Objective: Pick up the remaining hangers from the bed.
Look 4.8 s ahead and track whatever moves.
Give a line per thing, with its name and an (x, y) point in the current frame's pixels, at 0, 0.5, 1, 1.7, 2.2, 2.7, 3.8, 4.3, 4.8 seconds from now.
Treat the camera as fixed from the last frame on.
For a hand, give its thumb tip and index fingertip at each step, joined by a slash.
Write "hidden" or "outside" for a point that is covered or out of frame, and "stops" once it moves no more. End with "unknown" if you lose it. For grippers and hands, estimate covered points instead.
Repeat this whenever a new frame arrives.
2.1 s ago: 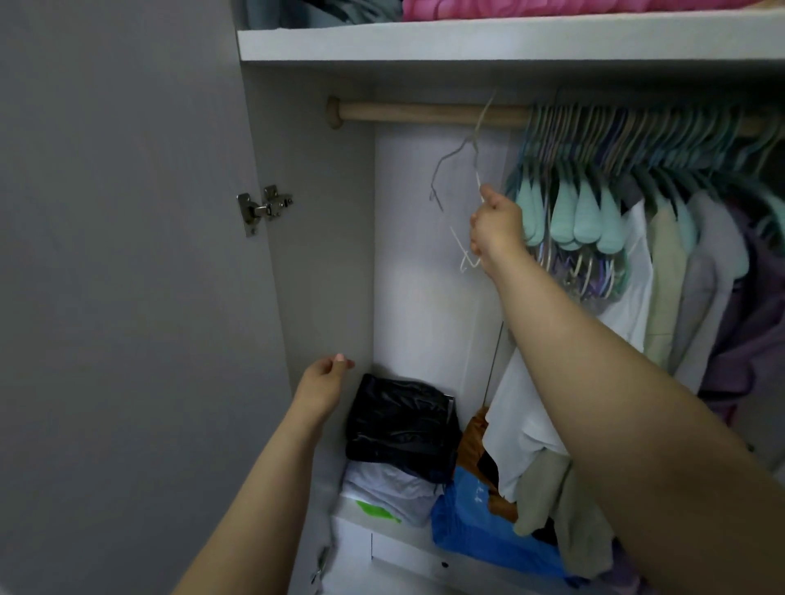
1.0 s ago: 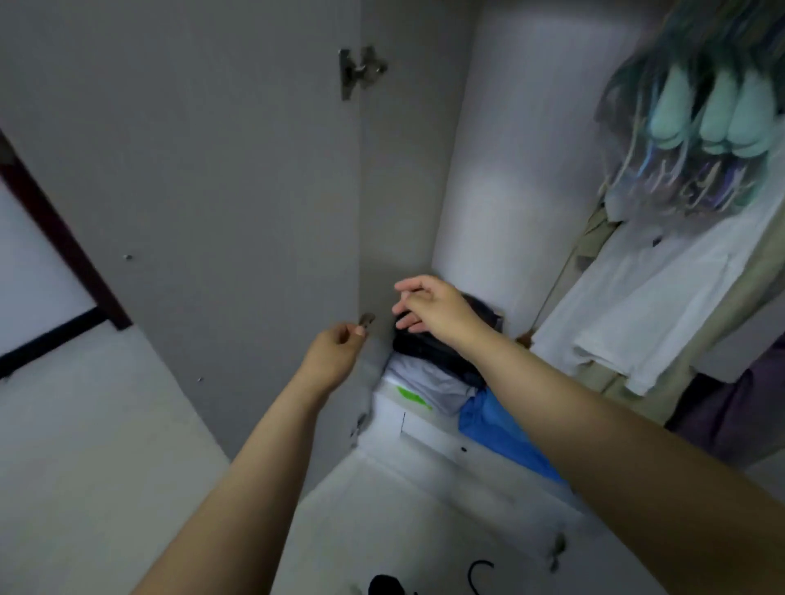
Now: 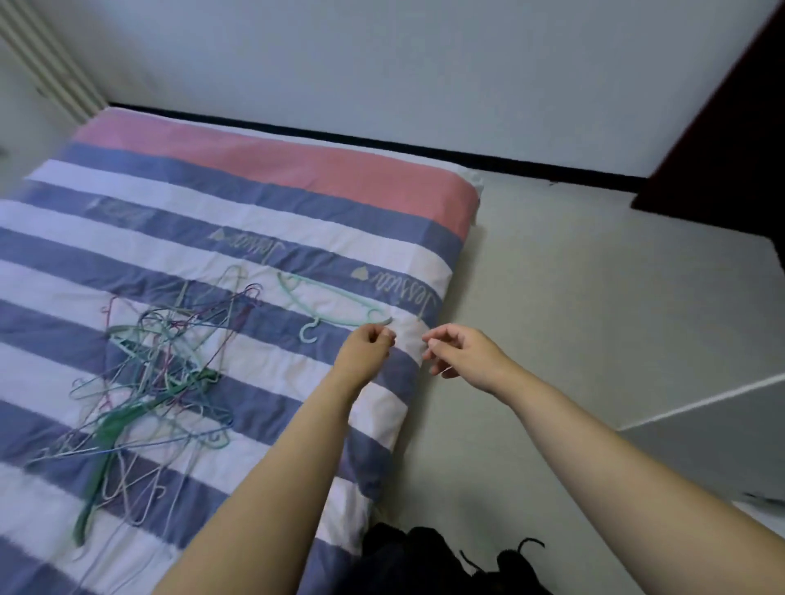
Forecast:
bunch of assorted hangers: (166, 362) (166, 362) (166, 362) (195, 353) (193, 338) (137, 311) (32, 410) outside outside
dark green plastic hanger: (114, 424) (114, 424) (114, 424) (114, 424) (125, 422) (161, 409) (194, 485) (210, 481) (210, 481)
dark blue wire hanger: hidden (203, 309) (203, 309) (239, 323) (222, 319) (160, 279) (47, 365) outside outside
left hand: (387, 332)/(393, 343) (239, 336)/(244, 337) (196, 338)/(162, 349) (208, 346)/(188, 351) (194, 323)/(194, 330) (119, 301)/(124, 309) (16, 378)/(16, 379) outside outside
right hand: (432, 344)/(425, 343) (284, 323)/(283, 318) (243, 322)/(254, 308) (232, 333)/(246, 345) (224, 334)/(226, 331) (192, 271)/(191, 269) (96, 367)/(107, 367) (190, 432)/(185, 432) (141, 486)/(123, 474)

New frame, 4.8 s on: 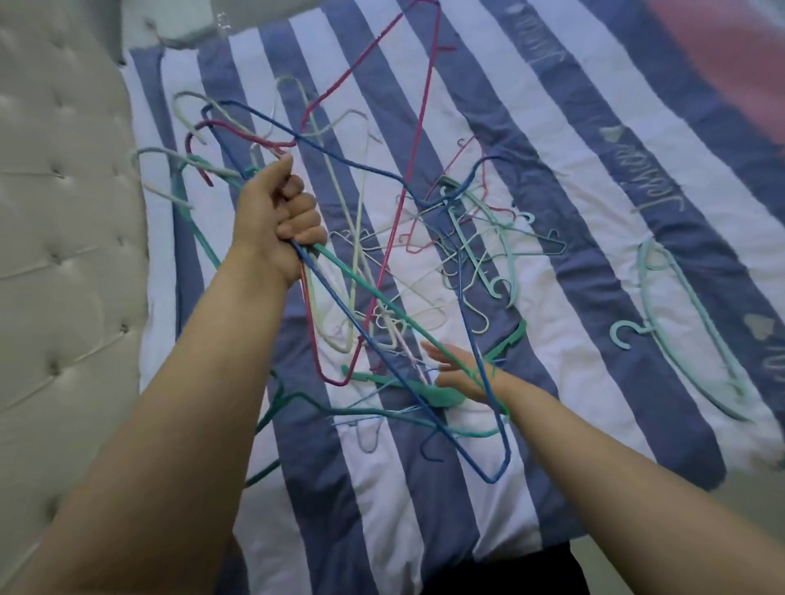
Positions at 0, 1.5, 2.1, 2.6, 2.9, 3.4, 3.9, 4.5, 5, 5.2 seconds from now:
bunch of assorted hangers: (313, 233) (198, 292) (341, 309) (395, 356) (402, 365) (416, 376) (448, 380) (566, 353) outside outside
light pink wire hanger: hidden (402, 334) (559, 321) (521, 366) (525, 373) (535, 375) (566, 374) (713, 418) outside hidden
lavender wire hanger: (374, 417) (374, 417) (374, 417) (365, 395) (360, 384) (354, 368) (386, 382) (571, 492) outside hidden
light blue wire hanger: hidden (344, 370) (344, 370) hidden hidden hidden hidden hidden outside outside
dark green plastic hanger: (439, 394) (439, 394) (439, 394) (439, 394) (439, 394) (439, 394) (489, 412) (585, 342) outside outside
dark blue wire hanger: (386, 270) (261, 305) (362, 303) (385, 355) (407, 357) (418, 368) (440, 373) (510, 420) outside outside
left hand: (298, 159)/(289, 196) (218, 247)/(204, 280) (348, 319)/(344, 322) (427, 417)/(417, 370) (417, 393)/(419, 366) (419, 407)/(425, 384) (459, 423)/(460, 402) (572, 389)/(550, 355) outside outside
right hand: (434, 381)/(422, 348) (436, 301)/(429, 318) (474, 271)/(480, 307) (494, 401)/(493, 416) (504, 430)/(507, 416) (545, 375)/(552, 348) (523, 402)/(533, 390) (721, 459)/(717, 417) outside unknown

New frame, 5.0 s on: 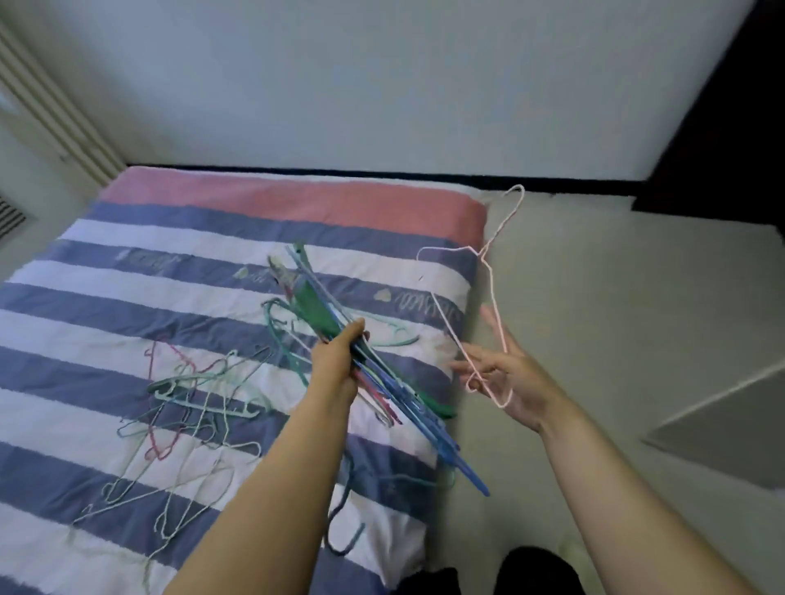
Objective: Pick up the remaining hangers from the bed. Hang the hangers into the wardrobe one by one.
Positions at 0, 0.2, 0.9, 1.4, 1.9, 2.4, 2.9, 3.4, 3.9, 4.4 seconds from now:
bunch of assorted hangers: (350, 350) (467, 338) outside outside outside outside outside outside outside outside
light pink wire hanger: (472, 307) (608, 290) hidden hidden hidden hidden hidden hidden hidden hidden
lavender wire hanger: (406, 359) (468, 303) outside outside outside hidden hidden hidden hidden hidden
light blue wire hanger: (399, 393) (535, 373) outside outside outside hidden hidden outside outside outside
dark green plastic hanger: (314, 309) (416, 294) outside outside outside outside outside outside outside outside
dark blue wire hanger: (392, 405) (502, 370) outside outside outside hidden hidden hidden outside outside
left hand: (365, 325)/(359, 328) (474, 300)/(472, 311) outside outside outside unknown
right hand: (470, 365)/(477, 310) (612, 361)/(617, 316) unknown

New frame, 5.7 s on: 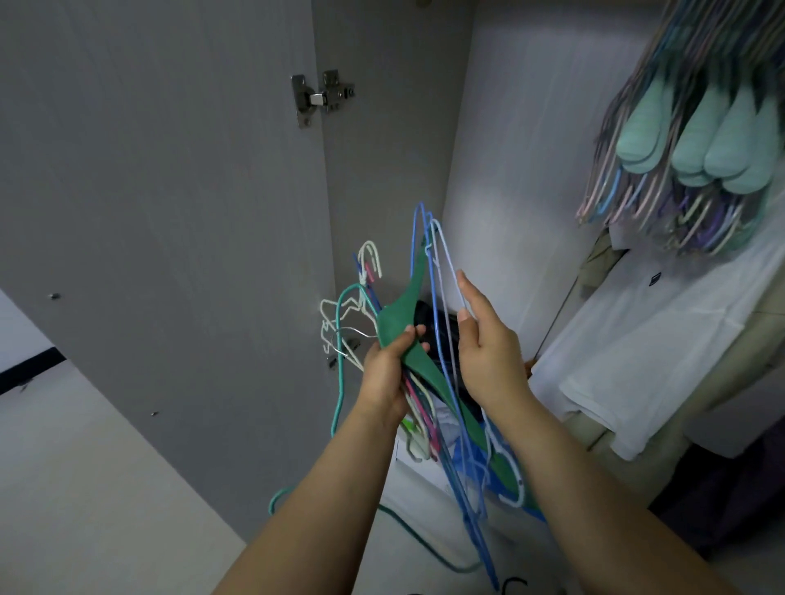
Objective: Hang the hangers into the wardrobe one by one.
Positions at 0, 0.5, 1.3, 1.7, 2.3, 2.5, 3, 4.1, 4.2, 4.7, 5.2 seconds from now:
bunch of assorted hangers: (383, 362) (393, 363) (381, 374) (350, 346) (341, 358) (353, 356) (359, 364) (363, 365) (367, 364) (373, 360) (379, 345)
lavender wire hanger: (464, 350) (474, 371) (508, 381) (560, 411) (543, 377) (504, 402) (474, 422) (498, 404) (505, 399) (493, 396) (525, 354)
light blue wire hanger: (442, 343) (457, 364) (476, 361) (519, 369) (507, 339) (482, 346) (444, 390) (400, 481) (408, 469) (399, 467) (411, 464)
dark green plastic hanger: (396, 324) (424, 327) (406, 340) (368, 310) (354, 324) (366, 324) (377, 331) (375, 365) (378, 361) (381, 361) (393, 347)
dark blue wire hanger: (435, 436) (441, 438) (403, 443) (384, 404) (382, 418) (389, 423) (368, 436) (347, 453) (350, 448) (359, 431) (365, 414)
left hand: (416, 330)/(419, 332) (438, 339)/(436, 330) (423, 358)/(418, 345) (380, 321)/(377, 331) (366, 334)/(368, 338) (377, 333)/(380, 339) (393, 335)/(401, 340) (394, 352)/(389, 352) (397, 351)/(386, 350) (402, 348)/(389, 347) (409, 339)/(394, 343)
right hand: (462, 310)/(458, 269) (458, 306)/(451, 317) (513, 297)/(511, 295) (564, 336)/(570, 319) (551, 302)/(554, 280) (496, 329)/(500, 300) (442, 339)/(437, 308) (524, 276)/(503, 289) (522, 262)/(501, 282) (517, 338)/(509, 347) (560, 311)/(556, 318)

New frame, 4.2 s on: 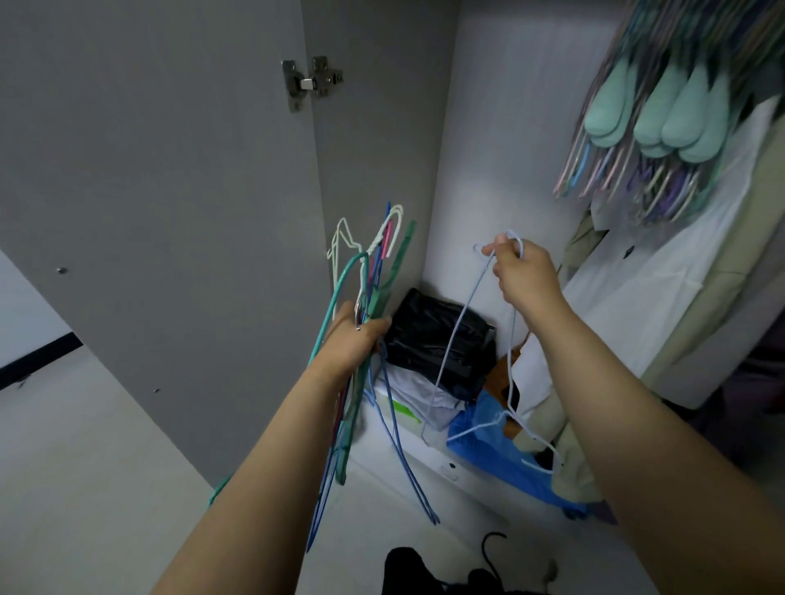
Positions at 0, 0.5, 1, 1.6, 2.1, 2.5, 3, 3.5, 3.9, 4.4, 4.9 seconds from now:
bunch of assorted hangers: (358, 334) (363, 331) (370, 317) (386, 253) (363, 245) (350, 245) (342, 264) (369, 282) (348, 286) (347, 275) (347, 273)
lavender wire hanger: (485, 356) (475, 360) (507, 322) (556, 57) (583, 102) stops
light blue wire hanger: (397, 429) (390, 429) (401, 425) (402, 366) (414, 336) (430, 322) (445, 320) (445, 358) (467, 303) (525, 60) (563, 113)
dark green plastic hanger: (368, 331) (372, 332) (383, 318) (392, 260) (385, 234) (368, 223) (359, 240) (387, 260) (366, 259) (367, 246) (368, 248)
dark blue wire hanger: (343, 411) (352, 397) (357, 381) (363, 317) (357, 317) (378, 293) (363, 310) (388, 332) (366, 341) (371, 331) (368, 327)
left hand: (386, 321)/(376, 322) (391, 319)/(379, 319) (397, 310)/(384, 315) (408, 256)/(400, 259) (397, 237)/(391, 246) (378, 235)/(385, 237) (367, 248)/(380, 253) (397, 270)/(411, 272) (370, 265)/(373, 268) (374, 251)/(381, 253) (375, 254)/(382, 256)
right hand: (500, 233)/(481, 253) (499, 308)/(492, 317) (539, 283)/(536, 291) (560, 113)/(537, 142) (560, 163)/(569, 159) (442, 392)/(465, 342) (461, 392)/(501, 348) (421, 236)/(394, 279) (499, 225)/(483, 255) (538, 94)/(530, 107) (550, 145)/(536, 161)

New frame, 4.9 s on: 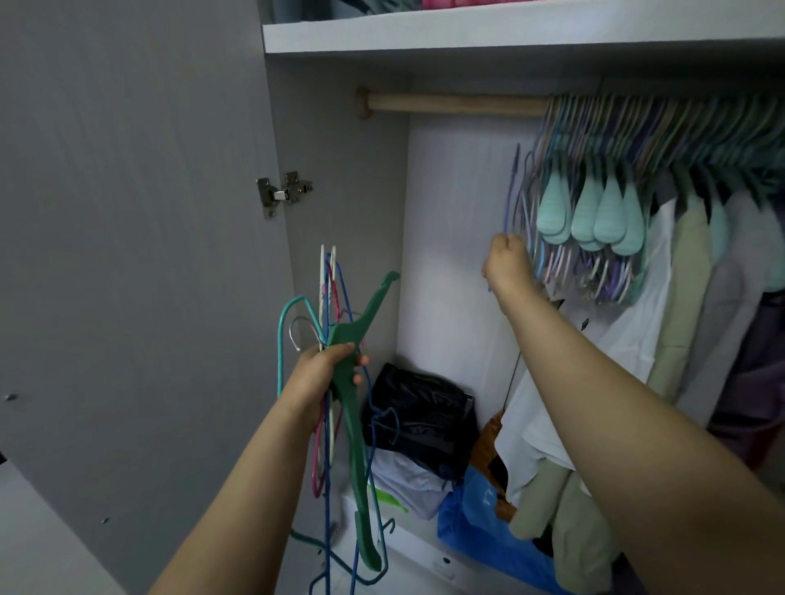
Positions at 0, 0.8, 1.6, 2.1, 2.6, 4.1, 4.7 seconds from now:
bunch of assorted hangers: (325, 368) (333, 352) (316, 413) (319, 423) (313, 436) (328, 372) (348, 409)
light blue wire hanger: (509, 215) (523, 184) (503, 230) stops
dark green plastic hanger: (345, 341) (351, 318) (353, 381) (423, 345) (449, 310) (514, 178) (512, 190)
dark blue wire hanger: (350, 423) (364, 407) (354, 478) (349, 483) (342, 491) (371, 422) (391, 459)
left hand: (352, 347)/(359, 348) (360, 325)/(366, 325) (337, 359)/(361, 384) (329, 378)/(333, 404) (322, 389)/(331, 418) (349, 339)/(350, 344) (360, 363)/(358, 394)
right hand: (502, 239)/(492, 253) (514, 217)/(504, 224) (433, 336)/(442, 329) (510, 325)/(528, 331) (535, 334)/(546, 345) (496, 223)/(514, 203) (394, 316)/(386, 321)

